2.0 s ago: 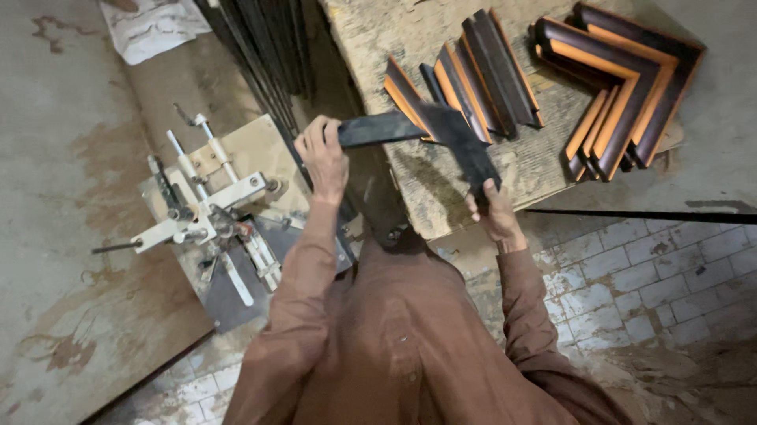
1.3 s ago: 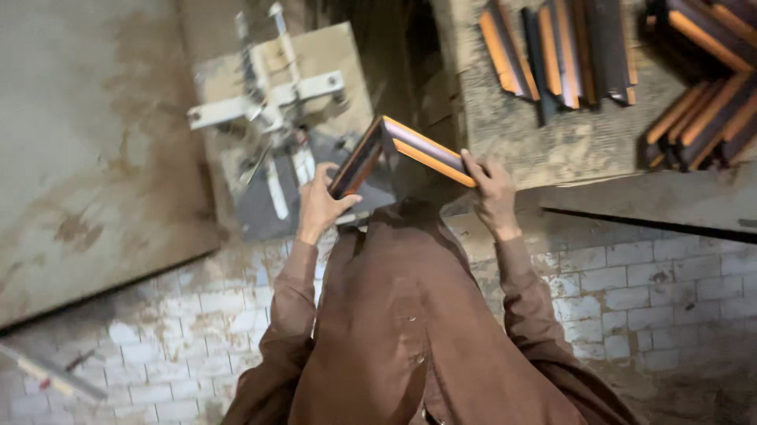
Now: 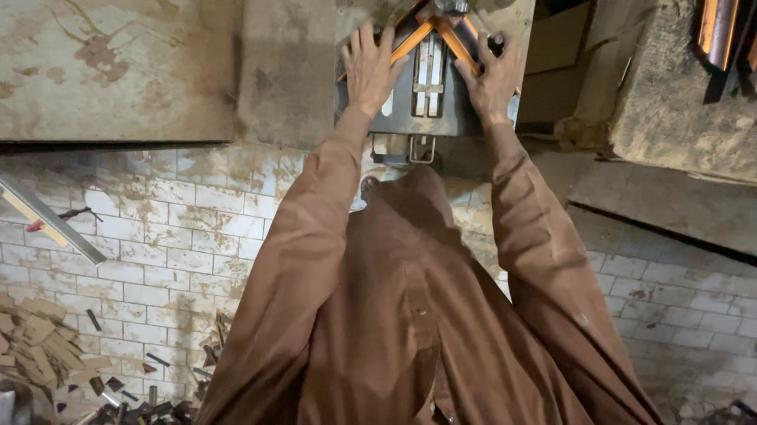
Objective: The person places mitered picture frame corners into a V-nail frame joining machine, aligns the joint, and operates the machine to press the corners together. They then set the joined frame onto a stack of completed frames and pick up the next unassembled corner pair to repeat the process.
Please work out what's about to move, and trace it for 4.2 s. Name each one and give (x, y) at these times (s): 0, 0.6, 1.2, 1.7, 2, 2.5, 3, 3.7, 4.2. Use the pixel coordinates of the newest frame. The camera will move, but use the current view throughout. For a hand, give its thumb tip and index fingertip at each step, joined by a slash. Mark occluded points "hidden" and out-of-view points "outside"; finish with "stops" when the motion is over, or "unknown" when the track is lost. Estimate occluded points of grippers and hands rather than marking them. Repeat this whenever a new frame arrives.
black and orange mitered frame piece: (395, 42) (398, 64) (400, 61) (397, 64) (398, 65) (399, 66) (400, 53) (389, 55) (390, 52)
black and orange mitered frame piece: (466, 45) (464, 69) (461, 64) (462, 66) (461, 66) (462, 67) (464, 55) (467, 49) (465, 48)
left hand: (410, 55)/(397, 9) (409, 76)/(393, 39) (407, 80)/(391, 47) (406, 84)/(388, 52) (406, 85)/(389, 54) (406, 87)/(390, 55) (410, 67)/(392, 33) (375, 81)/(356, 70) (377, 81)/(353, 71)
right hand: (452, 58)/(480, 23) (443, 81)/(475, 50) (447, 82)/(473, 57) (444, 86)/(470, 64) (447, 85)/(473, 61) (444, 85)/(472, 58) (445, 62)/(474, 36) (445, 55)/(473, 28) (446, 60)/(472, 34)

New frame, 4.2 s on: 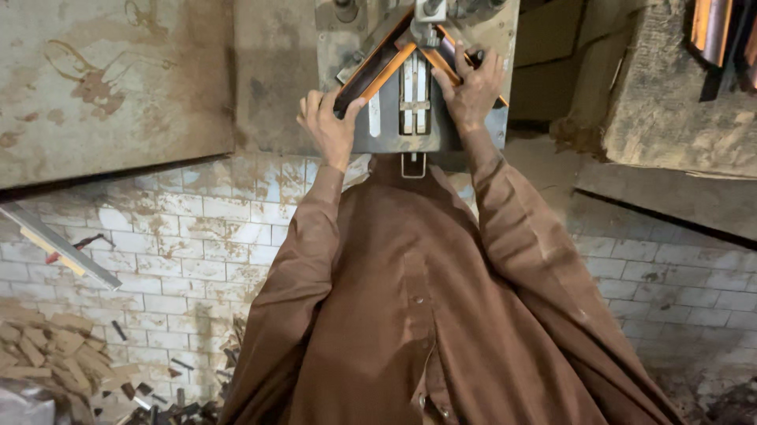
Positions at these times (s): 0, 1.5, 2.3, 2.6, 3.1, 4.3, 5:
black and orange mitered frame piece: (376, 68) (421, 129) outside outside outside hidden hidden
black and orange mitered frame piece: (451, 59) (492, 135) outside outside outside hidden hidden
black and orange mitered frame piece: (710, 29) (710, 29) (710, 29) (710, 29) (697, 10) (499, 81) (382, 60)
black and orange mitered frame piece: hidden hidden (721, 18) (721, 18) (727, 7) (591, 57) (459, 60)
left hand: (365, 99)/(341, 90) (388, 173)/(369, 150) (439, 114)/(430, 95) (510, 82)/(528, 54) outside (458, 127)/(467, 85) (373, 93)/(364, 56)
right hand: (434, 70)/(458, 43) (477, 155)/(497, 127) outside outside (681, 58)/(746, 25) (610, 120)/(619, 100) (465, 99)/(483, 72)

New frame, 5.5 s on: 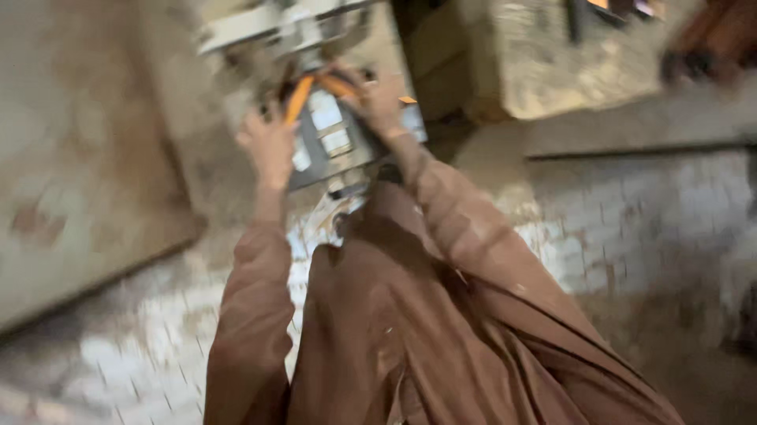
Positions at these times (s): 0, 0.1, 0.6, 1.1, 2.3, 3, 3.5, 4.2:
black and orange mitered frame piece: (355, 90) (346, 87) (353, 103) (349, 104) (356, 99) (357, 99) (354, 92) (351, 84)
left hand: (296, 122)/(271, 96) (297, 118)/(271, 98) (309, 131)/(278, 114) (305, 127)/(276, 112) (311, 132)/(284, 111) (312, 131)/(283, 110) (312, 127)/(283, 106) (309, 116)/(267, 91)
right hand: (335, 95)/(334, 56) (325, 91)/(337, 54) (338, 114)/(351, 75) (338, 117)/(347, 82) (348, 118)/(361, 91) (351, 119)/(363, 91) (353, 114)/(363, 85) (340, 94)/(351, 58)

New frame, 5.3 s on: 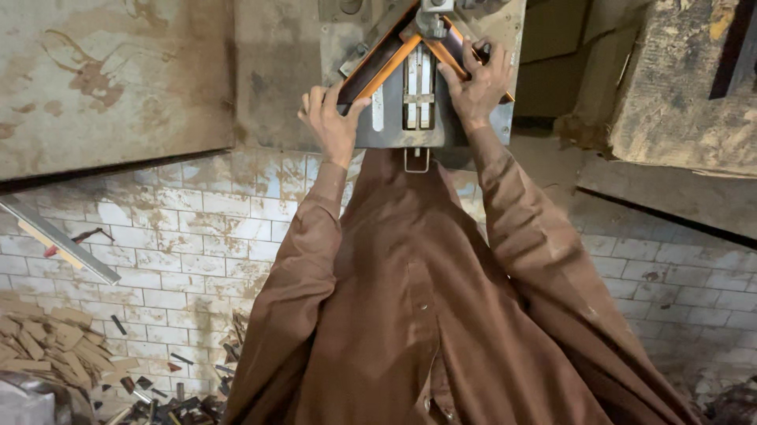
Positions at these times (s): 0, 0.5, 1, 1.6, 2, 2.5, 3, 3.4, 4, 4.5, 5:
black and orange mitered frame piece: (378, 65) (379, 65) (401, 107) (618, 82) outside outside outside outside outside hidden hidden
black and orange mitered frame piece: (455, 53) (457, 55) (454, 90) outside outside outside stops
black and orange mitered frame piece: (731, 50) (731, 50) (731, 50) (731, 50) (731, 50) (747, 23) (676, 32) (658, 48) (654, 68) (582, 89) (589, 120)
black and orange mitered frame piece: hidden hidden hidden hidden outside outside outside outside (754, 84) (659, 169) (682, 176)
bunch of mitered frame pieces: hidden outside outside outside outside outside outside (730, 33) stops
left hand: (372, 99)/(343, 82) (367, 102)/(341, 85) (376, 145)/(350, 130) (439, 132)/(427, 109) (495, 101)/(490, 74) outside outside (690, 7)/outside (616, 60)/(657, 24) (561, 105)/(561, 72) (541, 131)/(568, 117)
right hand: (438, 67)/(464, 43) (434, 63)/(462, 35) (451, 116)/(472, 84) outside outside outside (746, 8)/outside (699, 57)/(734, 38) (754, 135)/(744, 123) (664, 209)/(664, 204) (666, 218)/(681, 212)

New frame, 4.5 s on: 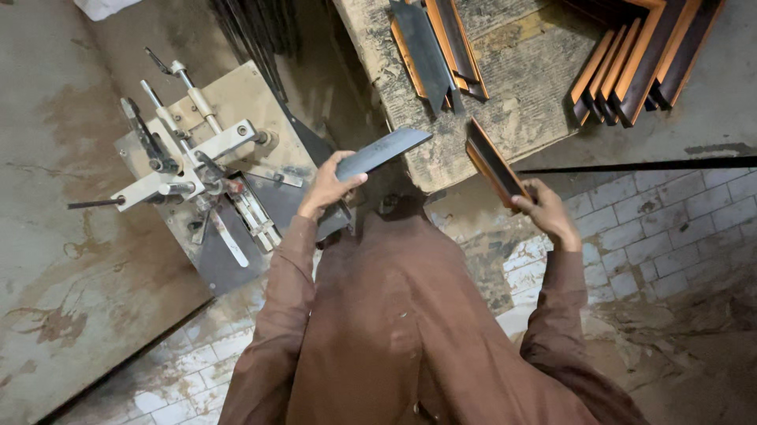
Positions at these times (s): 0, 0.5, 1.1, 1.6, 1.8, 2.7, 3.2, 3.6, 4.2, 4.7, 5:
black and orange mitered frame piece: (381, 153) (384, 182) (299, 235) (219, 228) (217, 219) (227, 232) (234, 235) (234, 228) stops
black and orange mitered frame piece: (497, 165) (505, 169) (421, 203) (296, 196) (290, 189) (287, 198) (286, 202) (286, 196) stops
left hand: (365, 177)/(354, 154) (356, 207)/(362, 191) (276, 273)/(277, 251) (231, 258)/(217, 239) (228, 242)/(214, 223) (240, 230)/(214, 220) (246, 233)/(216, 225) (249, 233)/(219, 225) (253, 231)/(224, 225) stops
right hand: (514, 198)/(517, 190) (512, 208)/(522, 197) (438, 236)/(443, 217) (318, 227)/(317, 206) (309, 217)/(304, 198) unknown

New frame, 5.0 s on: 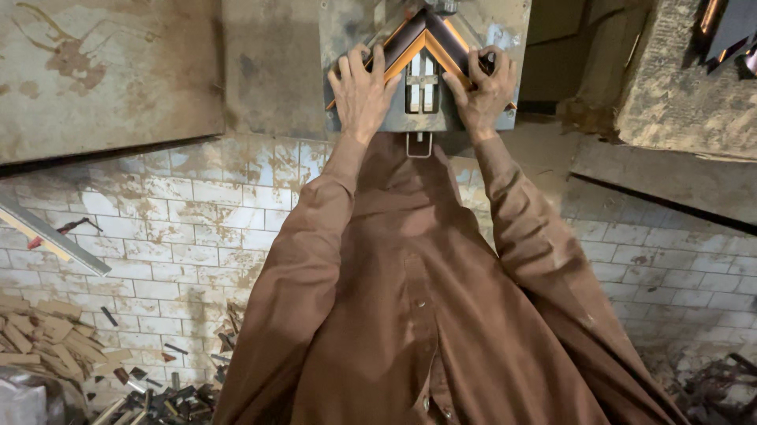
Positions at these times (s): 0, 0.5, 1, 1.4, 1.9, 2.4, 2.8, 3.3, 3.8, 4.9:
black and orange mitered frame piece: (392, 52) (391, 54) (394, 51) (391, 29) (382, 44) (381, 43) (382, 41) (382, 40) (404, 130) (633, 144)
black and orange mitered frame piece: (457, 54) (458, 55) (458, 51) (462, 30) (462, 33) (463, 30) (463, 31) (464, 29) (475, 123) (719, 179)
left hand: (397, 77)/(378, 45) (398, 79)/(377, 46) (400, 68)/(378, 35) (405, 41)/outside (365, 84)/(342, 61) (364, 84)/(339, 66) (364, 85)/(339, 65) (361, 85)/(339, 64) (390, 173)/(379, 142) (582, 123)/(625, 88)
right hand: (442, 74)/(472, 52) (444, 75)/(472, 51) (445, 70)/(473, 46) (444, 41)/(471, 11) (447, 47)/(473, 18) (445, 47)/(473, 19) (443, 48)/(472, 20) (450, 53)/(480, 17) (480, 154)/(508, 134) (700, 163)/outside

